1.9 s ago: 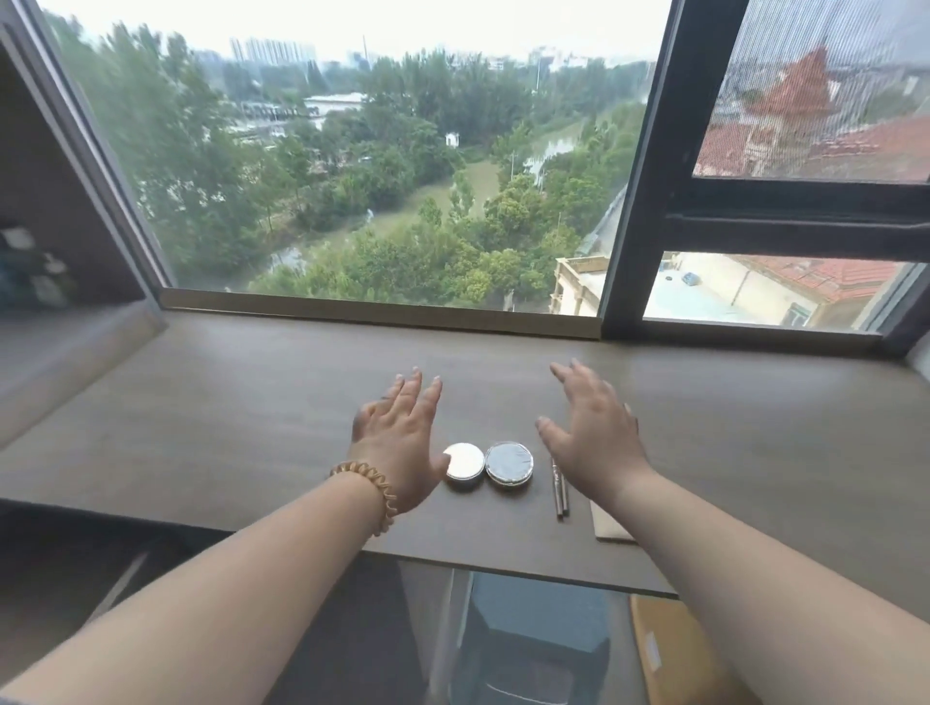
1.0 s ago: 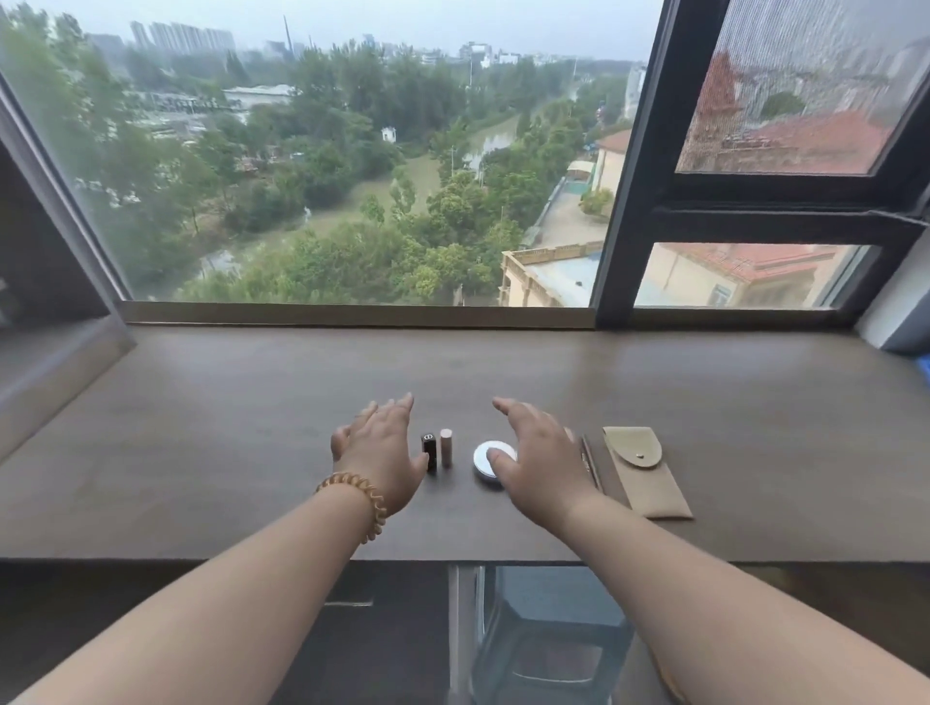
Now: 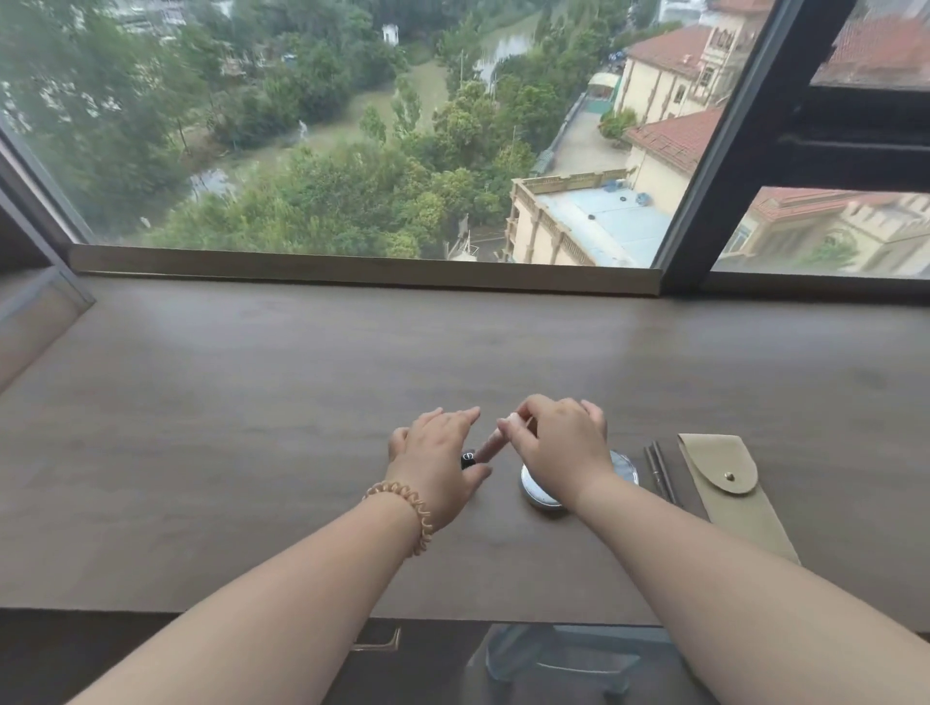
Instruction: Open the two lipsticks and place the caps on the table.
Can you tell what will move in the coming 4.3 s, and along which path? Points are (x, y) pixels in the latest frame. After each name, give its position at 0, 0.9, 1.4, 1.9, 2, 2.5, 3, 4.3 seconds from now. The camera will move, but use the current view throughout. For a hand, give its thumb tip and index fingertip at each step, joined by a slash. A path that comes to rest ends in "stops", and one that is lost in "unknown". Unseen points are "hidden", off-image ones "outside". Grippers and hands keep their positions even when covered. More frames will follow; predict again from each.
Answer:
pink lip gloss tube: (488, 449) (495, 398) (486, 415) (478, 438) (476, 439) (451, 454) (482, 495) (489, 493)
lip gloss cap with applicator: (510, 426) (521, 396) (510, 418) (504, 443) (504, 440) (542, 452) (505, 473) (504, 481)
black lipstick cap: (468, 459) (468, 459) (468, 459) (468, 459) (468, 459) (468, 459) (468, 459) (442, 433)
red lipstick with black and silver base: (469, 481) (469, 481) (469, 481) (469, 481) (469, 481) (469, 481) (469, 481) (453, 454)
left hand: (490, 454)/(475, 397) (492, 363)/(489, 417) (490, 382)/(475, 441) (474, 402)/(448, 453) (471, 406)/(451, 452) (469, 476)/(464, 483) (493, 493)/(486, 495) (446, 439)/(446, 442)
right hand: (507, 410)/(516, 428) (524, 360)/(532, 416) (488, 415)/(514, 431) (493, 436)/(501, 448) (496, 444)/(499, 436) (534, 461)/(540, 455) (498, 481)/(502, 469) (536, 503)/(532, 436)

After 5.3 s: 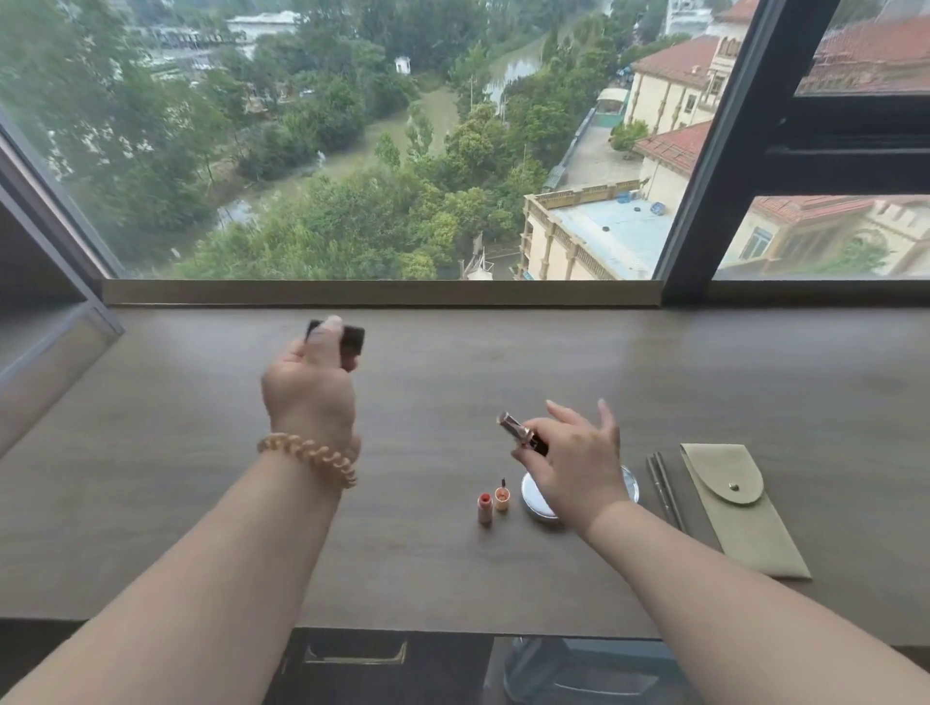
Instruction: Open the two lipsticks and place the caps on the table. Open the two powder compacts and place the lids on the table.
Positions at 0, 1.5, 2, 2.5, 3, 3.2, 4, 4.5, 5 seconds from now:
black lipstick cap: (337, 339) (433, 497) stops
red lipstick with black and silver base: (523, 433) (468, 497) (458, 457) (448, 455) (450, 456) (446, 457) (463, 489) stops
smooth silver powder compact: (542, 497) (542, 497) (542, 497) (542, 497) (542, 497) (542, 497) (542, 497) (545, 487) (569, 393)
left hand: (341, 318)/(356, 340) (444, 501)/(438, 467) (475, 464)/(462, 458) (460, 443)/(460, 447) (461, 451)/(456, 452) (457, 459)/(451, 453) (467, 484)/(459, 471) (488, 438)/(466, 390) (585, 416)/(563, 373)
right hand: (513, 448)/(517, 443) (459, 507)/(468, 495) (446, 474)/(458, 457) (440, 464)/(456, 448) (455, 470)/(478, 423) (515, 464)/(533, 431) (550, 511)/(560, 455) (544, 507)/(543, 452) (566, 393)/(553, 384)

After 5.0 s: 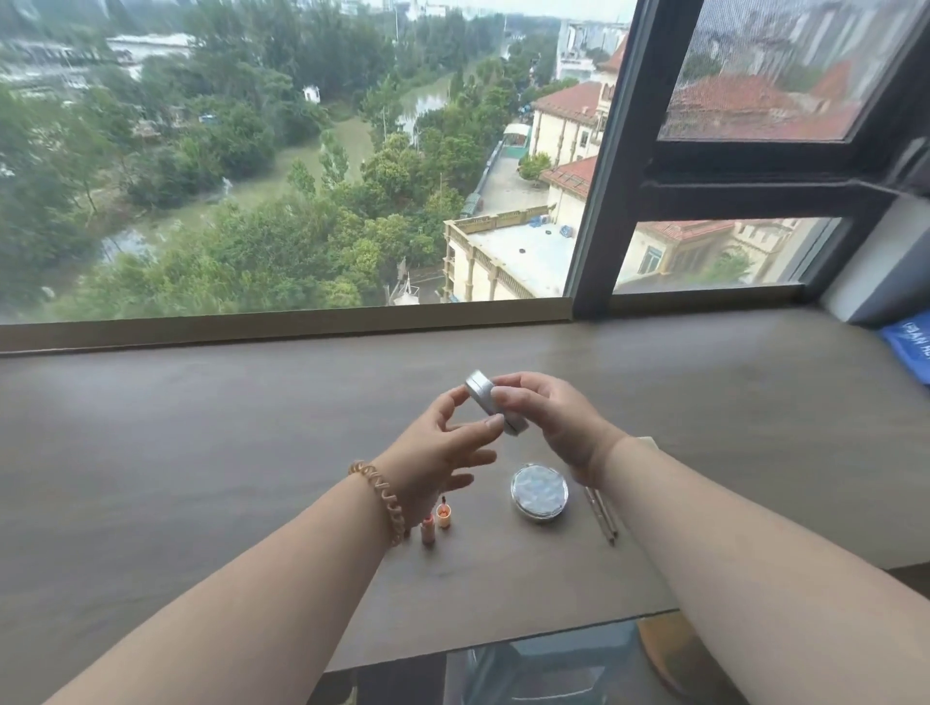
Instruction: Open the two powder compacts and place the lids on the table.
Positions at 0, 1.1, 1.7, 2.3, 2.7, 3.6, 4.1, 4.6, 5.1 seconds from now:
smooth silver powder compact: (494, 401) (594, 414) (605, 406) (546, 419) (548, 439) (506, 527) (499, 516) (499, 520) (518, 510)
patterned chrome powder compact: (539, 491) (539, 491) (539, 491) (539, 491) (539, 491) (539, 491) (541, 487) (543, 487) (588, 441)
left hand: (510, 420)/(488, 383) (600, 427)/(602, 424) (599, 419)/(598, 435) (535, 434)/(545, 429) (532, 464)/(539, 452) (493, 539)/(497, 542) (484, 520)/(471, 526) (474, 523)/(460, 525) (620, 465)/(567, 433)
right hand: (492, 401)/(480, 395) (588, 427)/(549, 395) (594, 416)/(552, 380) (546, 387)/(539, 414) (570, 369)/(555, 406) (534, 457)/(534, 443) (544, 518)/(534, 451) (542, 508)/(538, 456) (608, 445)/(574, 434)

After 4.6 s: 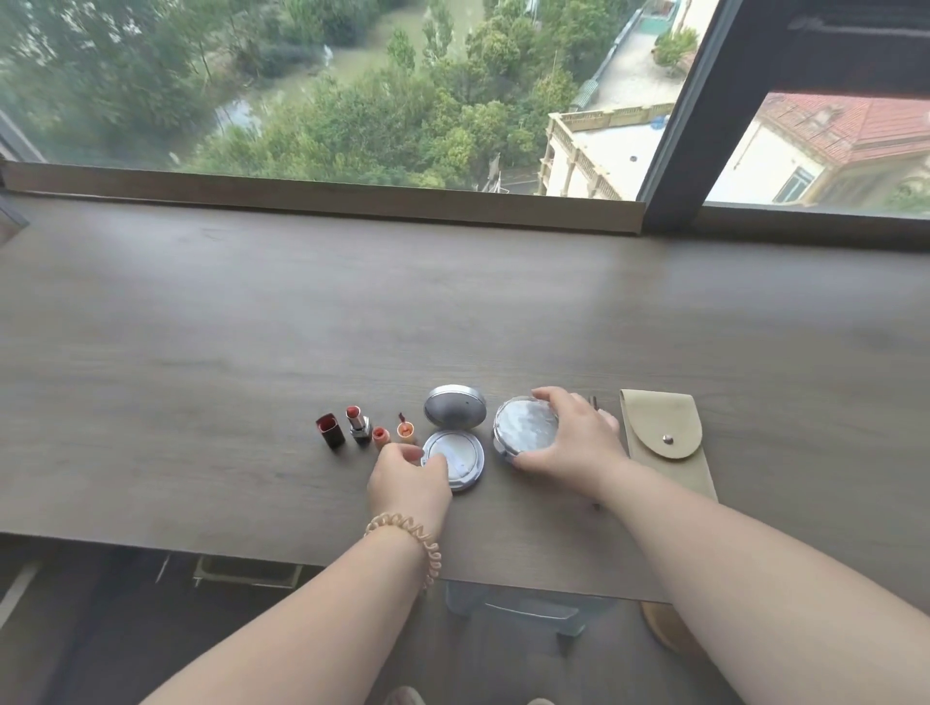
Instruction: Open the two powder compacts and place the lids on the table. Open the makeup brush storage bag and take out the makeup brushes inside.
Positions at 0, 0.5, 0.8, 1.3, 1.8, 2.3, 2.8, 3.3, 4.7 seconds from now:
patterned chrome powder compact: (526, 429) (566, 390) (567, 396) (553, 405) (555, 418) (557, 463) (532, 475) (524, 473) (523, 467)
pair of brown makeup pencils: (640, 492) (640, 492) (640, 492) (640, 492) (640, 492) (640, 492) (640, 492) (640, 492) (626, 449)
left hand: (430, 452)/(417, 451) (589, 433)/(546, 374) (606, 422)/(580, 380) (583, 425)/(584, 396) (567, 438)/(575, 411) (552, 489)/(545, 491) (526, 505)/(528, 510) (516, 492)/(507, 493) (506, 486)/(505, 478)
right hand: (515, 454)/(530, 393) (579, 402)/(559, 376) (590, 411)/(567, 372) (563, 412)/(553, 375) (572, 397)/(559, 372) (583, 368)/(585, 412) (545, 381)/(553, 426) (533, 380)/(545, 421) (590, 461)/(606, 463)

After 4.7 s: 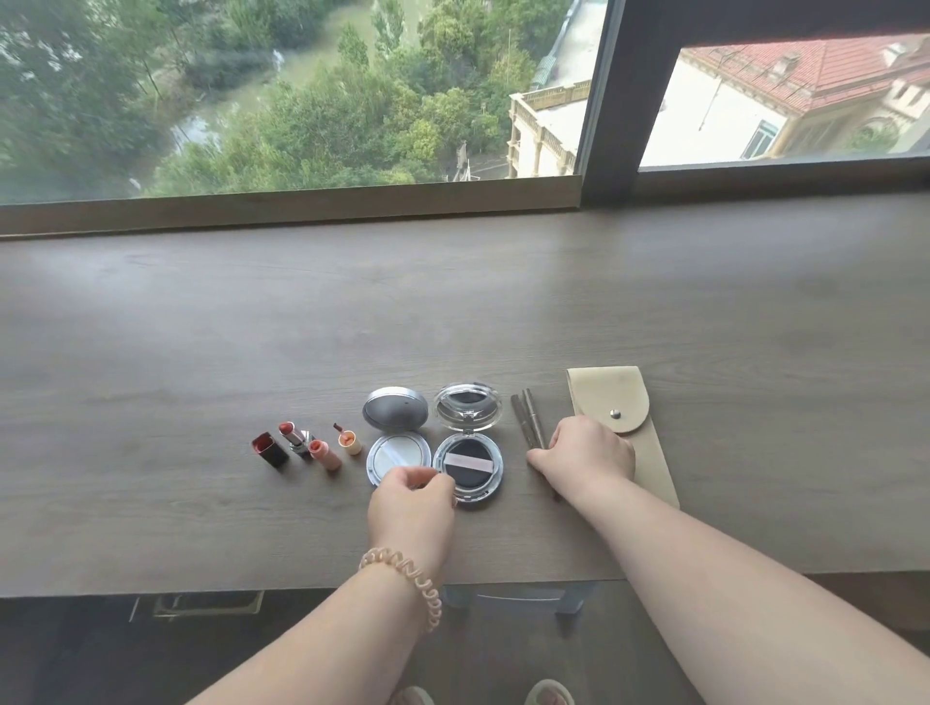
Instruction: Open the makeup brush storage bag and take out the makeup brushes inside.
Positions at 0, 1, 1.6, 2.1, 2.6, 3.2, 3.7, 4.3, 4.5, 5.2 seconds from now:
pair of brown makeup pencils: (535, 435) (531, 436) (519, 426) (575, 399) (712, 324) (611, 439) (550, 454) (546, 458) (545, 473) (545, 473)
pair of brown pencil caps: hidden hidden hidden hidden (691, 389) (527, 448) (526, 439) (530, 445) (530, 443) (529, 455)
left hand: (446, 484)/(445, 475) (456, 414)/(453, 371) (500, 426)/(495, 443) (546, 430)/(534, 452) (696, 396)/(695, 431) (543, 450)/(536, 484) (525, 438)/(517, 446) (531, 441)/(516, 439) (531, 437)/(520, 433) (628, 530)/(626, 524)
right hand: (538, 446)/(555, 445) (548, 450)/(557, 469) (567, 405)/(573, 389) (577, 329)/(549, 375) (721, 278)/(705, 313) (614, 442)/(583, 423) (555, 461)/(556, 460) (583, 465)/(556, 444) (632, 445)/(622, 421) (627, 422)/(633, 428)

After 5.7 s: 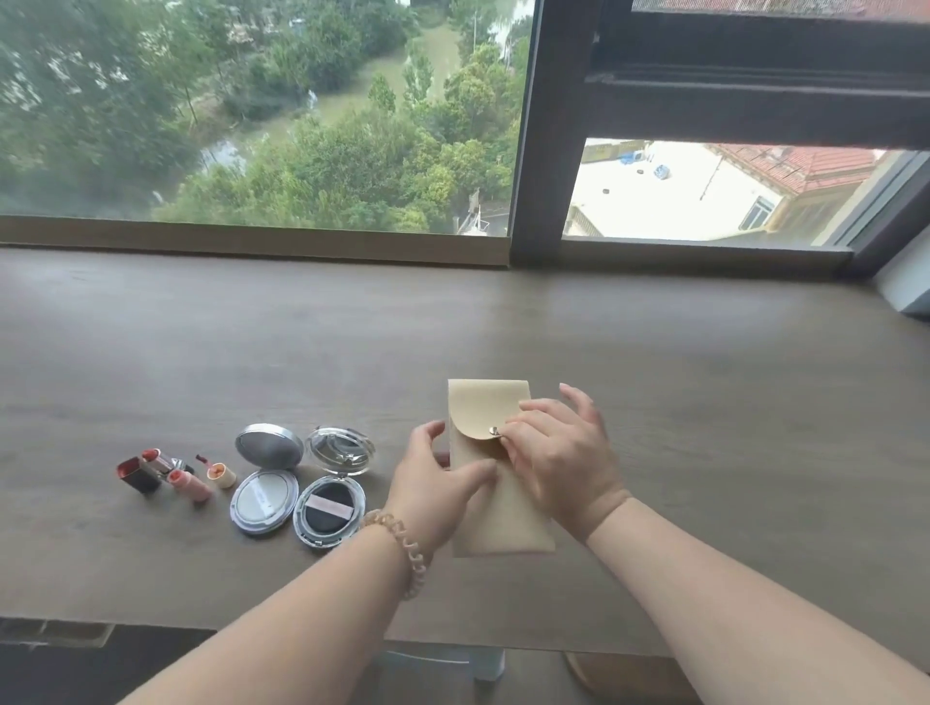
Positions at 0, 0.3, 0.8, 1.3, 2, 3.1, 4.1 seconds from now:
beige brush pouch: (496, 467) (496, 447) (500, 433) (471, 454) (443, 459) (444, 499) (501, 531)
bunch of makeup brushes: hidden hidden hidden (466, 350) (453, 357) (482, 390) (501, 447)
left hand: (498, 467)/(457, 433) (506, 450)/(513, 430) (491, 429)/(506, 417) (465, 480)/(479, 450) (426, 496)/(447, 453) (438, 524)/(455, 490) (491, 580)/(472, 541)
right hand: (514, 429)/(509, 435) (515, 416)/(508, 410) (515, 374)/(506, 383) (550, 237)/(549, 281) (477, 325)/(440, 328) (484, 357)/(485, 347) (529, 510)/(532, 461)

